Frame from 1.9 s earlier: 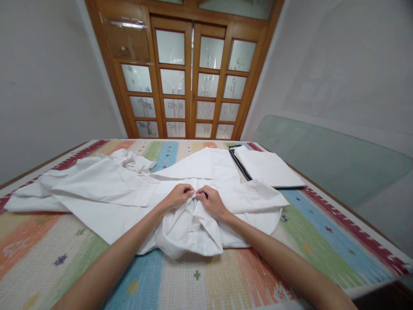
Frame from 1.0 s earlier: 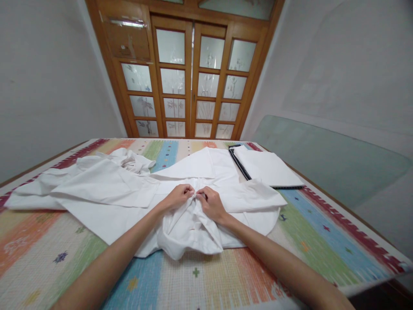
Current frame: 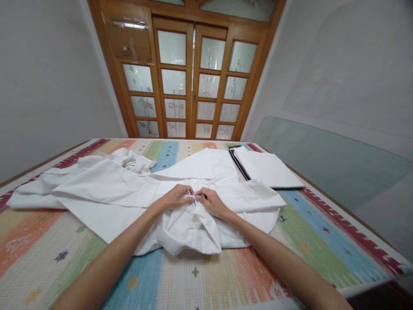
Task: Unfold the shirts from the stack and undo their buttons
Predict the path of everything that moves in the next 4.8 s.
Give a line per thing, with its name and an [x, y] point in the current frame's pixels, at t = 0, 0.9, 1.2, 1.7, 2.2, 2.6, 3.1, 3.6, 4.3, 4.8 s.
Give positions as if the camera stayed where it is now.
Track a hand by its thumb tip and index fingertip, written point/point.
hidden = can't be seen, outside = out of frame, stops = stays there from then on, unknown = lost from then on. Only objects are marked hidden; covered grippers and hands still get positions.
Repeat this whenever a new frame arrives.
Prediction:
white button-up shirt: [192, 208] [188, 220] [189, 222] [189, 216] [186, 213] [189, 217] stops
left hand: [192, 201]/[193, 198] [181, 211]/[175, 212] [180, 219]/[177, 217] [192, 183]/[191, 174] [147, 154]/[142, 146] [196, 197]/[194, 194] [195, 194]/[192, 199] [198, 192]/[193, 194] [193, 193]/[191, 197] [193, 193]/[193, 196]
right hand: [197, 198]/[195, 199] [199, 198]/[202, 195] [197, 196]/[188, 178] [196, 189]/[194, 182] [195, 196]/[195, 194] [198, 192]/[193, 192] [196, 192]/[195, 194] [196, 190]/[195, 192] [196, 192]/[194, 193] [198, 193]/[196, 193]

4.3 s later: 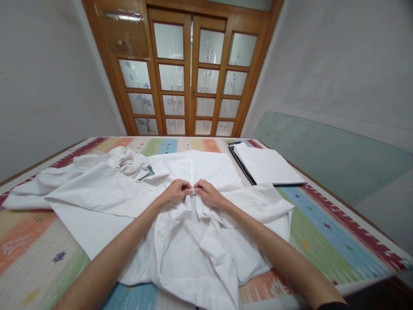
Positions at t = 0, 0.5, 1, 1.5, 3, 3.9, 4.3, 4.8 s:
white button-up shirt: [189, 217] [191, 217] [190, 224] [190, 228] [192, 224] [191, 224] [190, 223] [192, 230]
left hand: [192, 191]/[190, 195] [192, 191]/[193, 194] [179, 191]/[175, 194] [176, 198]/[173, 203] [192, 185]/[195, 185] [192, 183]/[192, 186] [181, 173]/[179, 176] [176, 189]/[174, 195]
right hand: [196, 190]/[194, 191] [198, 191]/[195, 191] [201, 193]/[202, 200] [198, 185]/[196, 185] [197, 184]/[194, 184] [195, 184]/[194, 185] [206, 187]/[207, 191] [193, 176]/[193, 178]

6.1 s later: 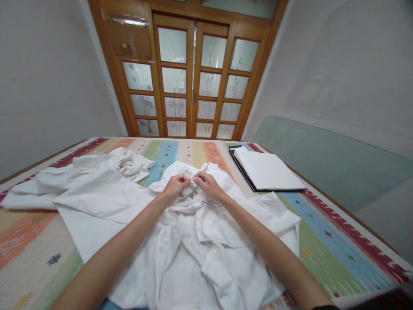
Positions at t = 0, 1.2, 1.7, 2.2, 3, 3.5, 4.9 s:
white button-up shirt: [190, 234] [186, 235] [158, 213] [122, 198] [78, 179] stops
white button-up shirt: [268, 170] [268, 170] [268, 170] [269, 169] [258, 166] [209, 224] [180, 182]
left hand: [194, 180]/[188, 185] [137, 222]/[136, 196] [143, 199]/[146, 179] unknown
right hand: [194, 179]/[193, 182] [222, 219]/[215, 193] [170, 210]/[155, 202] [249, 175]/[254, 174] [267, 128]/[262, 130] [191, 189]/[201, 191] [223, 170]/[220, 168]

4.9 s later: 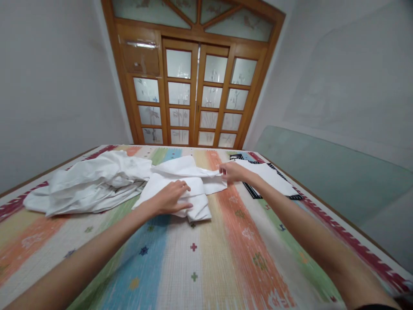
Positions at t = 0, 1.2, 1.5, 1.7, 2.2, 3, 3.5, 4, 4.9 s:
white button-up shirt: [185, 186] [185, 187] [194, 209] [187, 218] [189, 230] [197, 233] [198, 230] [197, 228] [196, 203]
left hand: [190, 202]/[190, 193] [175, 199]/[176, 197] [178, 193]/[169, 192] [161, 188]/[157, 172] [186, 200]/[183, 199] [185, 211]/[194, 211] [188, 216]/[191, 221] [181, 217]/[185, 221] [168, 202]/[168, 202]
right hand: [225, 176]/[222, 174] [188, 194]/[188, 196] [181, 184]/[184, 191] [185, 176]/[188, 183] [182, 178]/[190, 187] [191, 209]/[199, 215] [198, 219]/[202, 219] [204, 194]/[206, 197] [200, 183]/[202, 186]

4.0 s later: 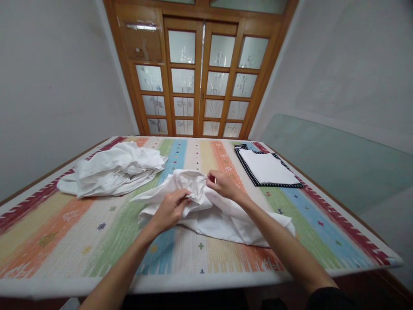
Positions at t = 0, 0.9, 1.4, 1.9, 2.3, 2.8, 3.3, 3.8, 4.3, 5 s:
white button-up shirt: [203, 207] [203, 192] [202, 195] [205, 197] [204, 183] [199, 190] [195, 198] [196, 197] stops
left hand: [189, 199]/[192, 202] [177, 187]/[177, 187] [178, 182]/[181, 183] unknown
right hand: [209, 181]/[211, 183] [205, 171]/[207, 174] [219, 171]/[222, 175] [233, 178]/[234, 179] [196, 190]/[204, 191] [252, 141]/[252, 136] [195, 203]/[204, 201] [185, 168]/[192, 174] [188, 169]/[194, 177] [191, 173]/[196, 180]

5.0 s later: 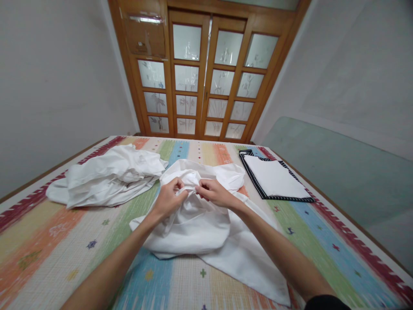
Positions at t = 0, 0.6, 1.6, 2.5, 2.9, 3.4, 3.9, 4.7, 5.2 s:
white button-up shirt: [201, 220] [200, 221] [198, 219] [200, 200] [200, 202] [202, 205] [202, 207] [203, 211] [203, 213]
left hand: [187, 190]/[186, 192] [191, 196]/[197, 198] [179, 194]/[185, 195] [173, 172]/[174, 163] [189, 179]/[190, 176] [192, 183]/[193, 185] [192, 192]/[193, 201] [195, 193]/[192, 204] [198, 198]/[200, 198]
right hand: [194, 188]/[199, 196] [192, 195]/[197, 201] [204, 180]/[208, 185] [196, 189]/[195, 191] [188, 173]/[192, 179] [194, 181]/[199, 191] [194, 188]/[203, 195] [196, 191]/[204, 197] [196, 195]/[204, 203]

